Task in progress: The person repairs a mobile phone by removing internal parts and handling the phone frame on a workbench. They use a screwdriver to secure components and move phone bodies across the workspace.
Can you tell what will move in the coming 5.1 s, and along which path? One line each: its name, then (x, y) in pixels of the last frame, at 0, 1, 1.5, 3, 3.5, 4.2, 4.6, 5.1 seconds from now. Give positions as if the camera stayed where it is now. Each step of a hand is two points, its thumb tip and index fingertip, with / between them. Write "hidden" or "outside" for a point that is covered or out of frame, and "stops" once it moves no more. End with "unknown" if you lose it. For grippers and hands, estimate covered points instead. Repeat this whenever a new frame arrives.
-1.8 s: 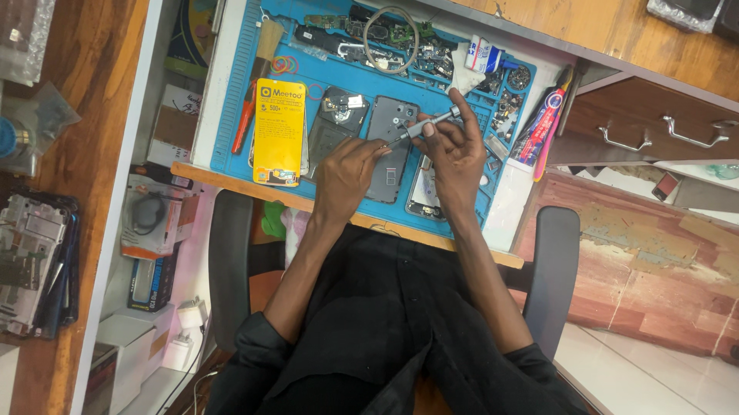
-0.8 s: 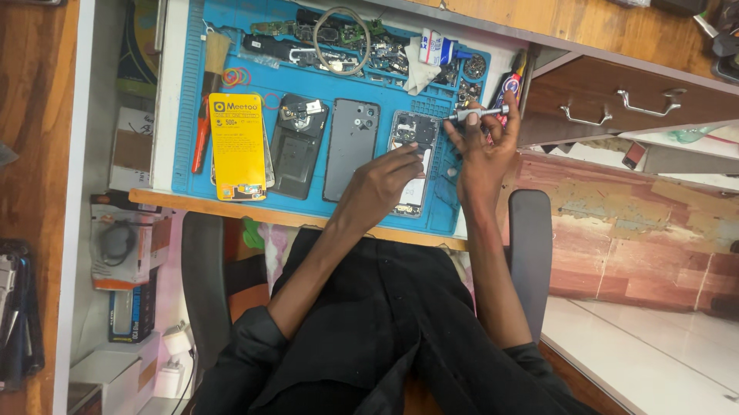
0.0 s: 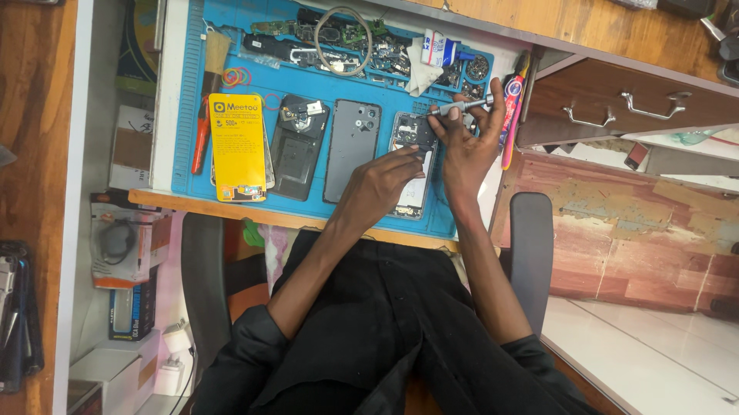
silver precision screwdriver: (461, 106) (458, 107) (457, 106) (425, 97) (417, 103) (444, 109) (441, 133) (441, 135)
right hand: (455, 110)/(499, 82) (453, 112)/(496, 84) (451, 112)/(497, 81) (417, 113)/(432, 73) (431, 124)/(417, 77) (426, 112)/(479, 72) (426, 140)/(480, 100) (424, 143)/(479, 102)

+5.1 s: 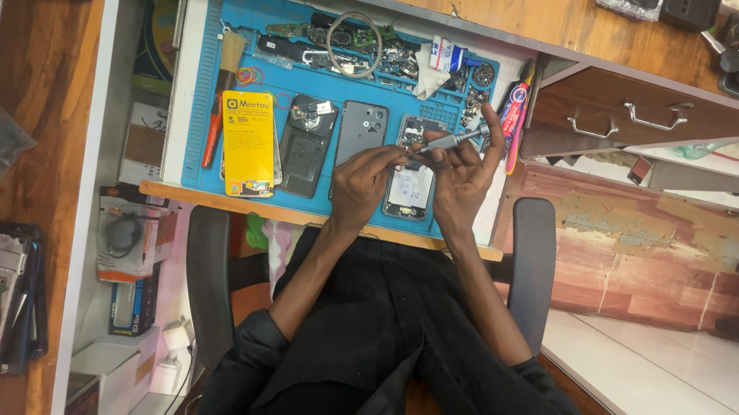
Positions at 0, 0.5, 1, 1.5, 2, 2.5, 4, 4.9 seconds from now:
silver precision screwdriver: (450, 141) (454, 142) (462, 141) (468, 134) (463, 134) (436, 136) (438, 137) (442, 128)
left hand: (394, 158)/(399, 148) (399, 160)/(403, 149) (397, 160)/(403, 149) (410, 169)/(413, 163) (408, 169)/(411, 164) (406, 166)/(409, 159) (397, 158)/(397, 152) (395, 156)/(395, 151)
right hand: (433, 147)/(488, 109) (439, 148)/(494, 112) (446, 149)/(504, 114) (454, 137)/(503, 110) (446, 138)/(497, 108) (453, 149)/(442, 117) (430, 145)/(469, 104) (435, 131)/(474, 99)

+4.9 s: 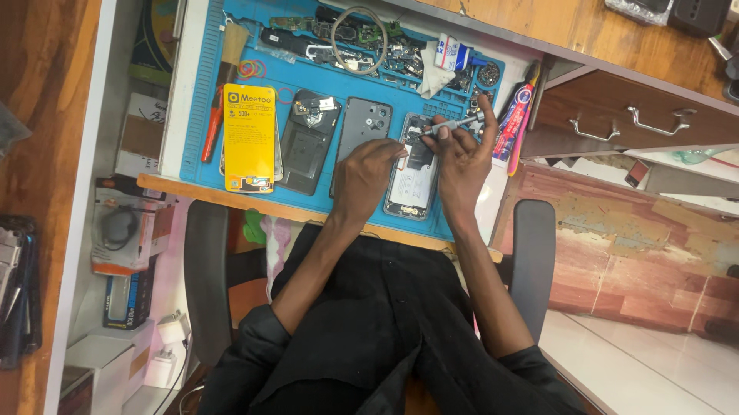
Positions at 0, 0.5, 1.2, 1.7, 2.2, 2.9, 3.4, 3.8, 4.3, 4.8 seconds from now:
silver precision screwdriver: (449, 126) (447, 125) (446, 127) (423, 130) (421, 128) (417, 122) (420, 121) (445, 123) (437, 129) (491, 117)
right hand: (442, 129)/(482, 97) (438, 130)/(480, 97) (435, 132)/(480, 97) (442, 143)/(431, 109) (427, 138)/(424, 108) (417, 132)/(423, 105) (426, 137)/(411, 113) (434, 126)/(475, 87) (428, 134)/(468, 95) (493, 114)/(523, 89)

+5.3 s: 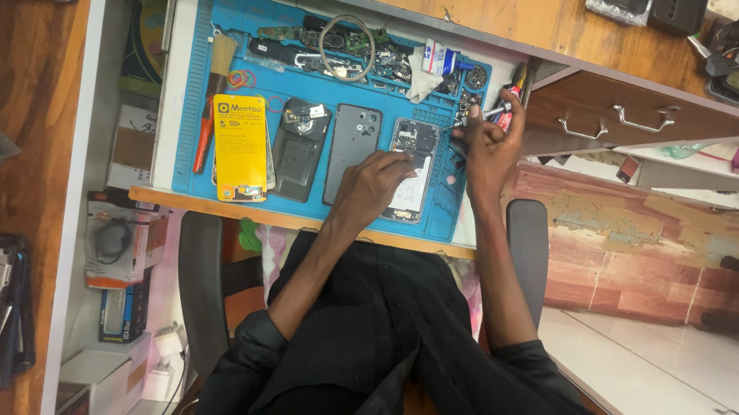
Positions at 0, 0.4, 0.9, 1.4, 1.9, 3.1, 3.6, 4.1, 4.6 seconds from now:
silver precision screwdriver: (486, 114) (483, 116) (482, 116) (480, 116) (456, 120) (457, 118) (463, 131) (443, 147) (446, 148)
right hand: (473, 110)/(503, 92) (470, 112)/(501, 92) (468, 112)/(499, 92) (463, 115)/(500, 88) (461, 131)/(464, 97) (463, 131)/(466, 93) (447, 136)/(497, 104) (428, 155)/(474, 120) (432, 155)/(478, 120)

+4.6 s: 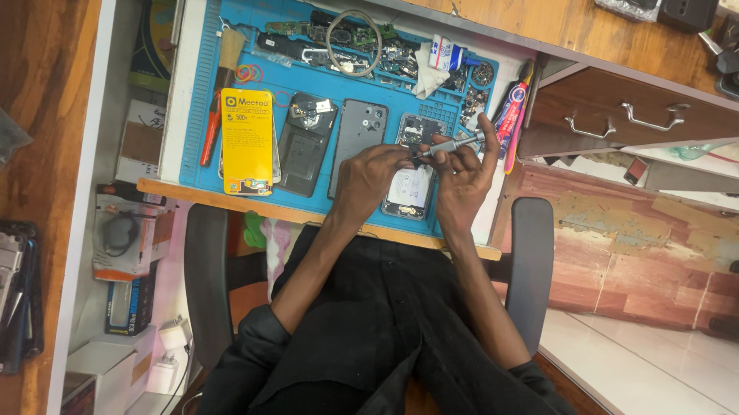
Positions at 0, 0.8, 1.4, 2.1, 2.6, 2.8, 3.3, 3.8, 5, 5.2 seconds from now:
silver precision screwdriver: (450, 145) (478, 138) (469, 113) (456, 110) stops
left hand: (407, 165)/(407, 155) (401, 193)/(398, 187) (404, 223)/(413, 219) (415, 222)/(410, 219) (416, 222)/(410, 218) (416, 222)/(411, 218) (415, 222)/(410, 218) (406, 169)/(409, 158) (410, 171)/(403, 164) (409, 172)/(403, 166)
right hand: (437, 152)/(483, 117) (471, 141)/(517, 117) (457, 116)/(504, 91) (440, 114)/(488, 80) (437, 115)/(481, 80) (435, 117)/(481, 82) (434, 116)/(482, 81) (432, 117)/(479, 79) (441, 117)/(488, 84) (437, 117)/(486, 82)

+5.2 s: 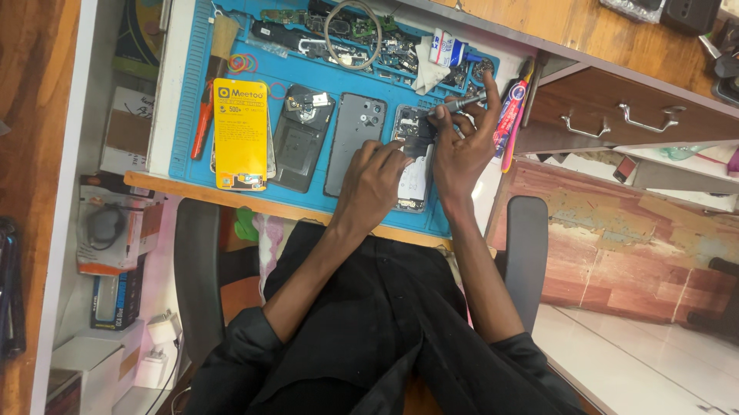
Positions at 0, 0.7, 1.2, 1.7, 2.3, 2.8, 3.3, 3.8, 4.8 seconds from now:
silver precision screwdriver: (455, 105) (429, 111) (426, 110) (431, 104) (449, 113) (433, 137) (434, 139) (444, 84) (419, 87)
left hand: (408, 165)/(402, 159) (407, 170)/(403, 161) (417, 191)/(418, 181) (410, 173)/(409, 166) (401, 159)/(399, 153) (401, 160)/(397, 151) (402, 161)/(399, 152) (402, 167)/(397, 141) (400, 165)/(398, 149)
right hand: (439, 109)/(490, 73) (441, 124)/(437, 88) (425, 123)/(431, 90) (437, 117)/(435, 82) (436, 118)/(477, 78) (425, 143)/(468, 104) (427, 147)/(469, 107) (433, 93)/(478, 49) (423, 100)/(419, 59)

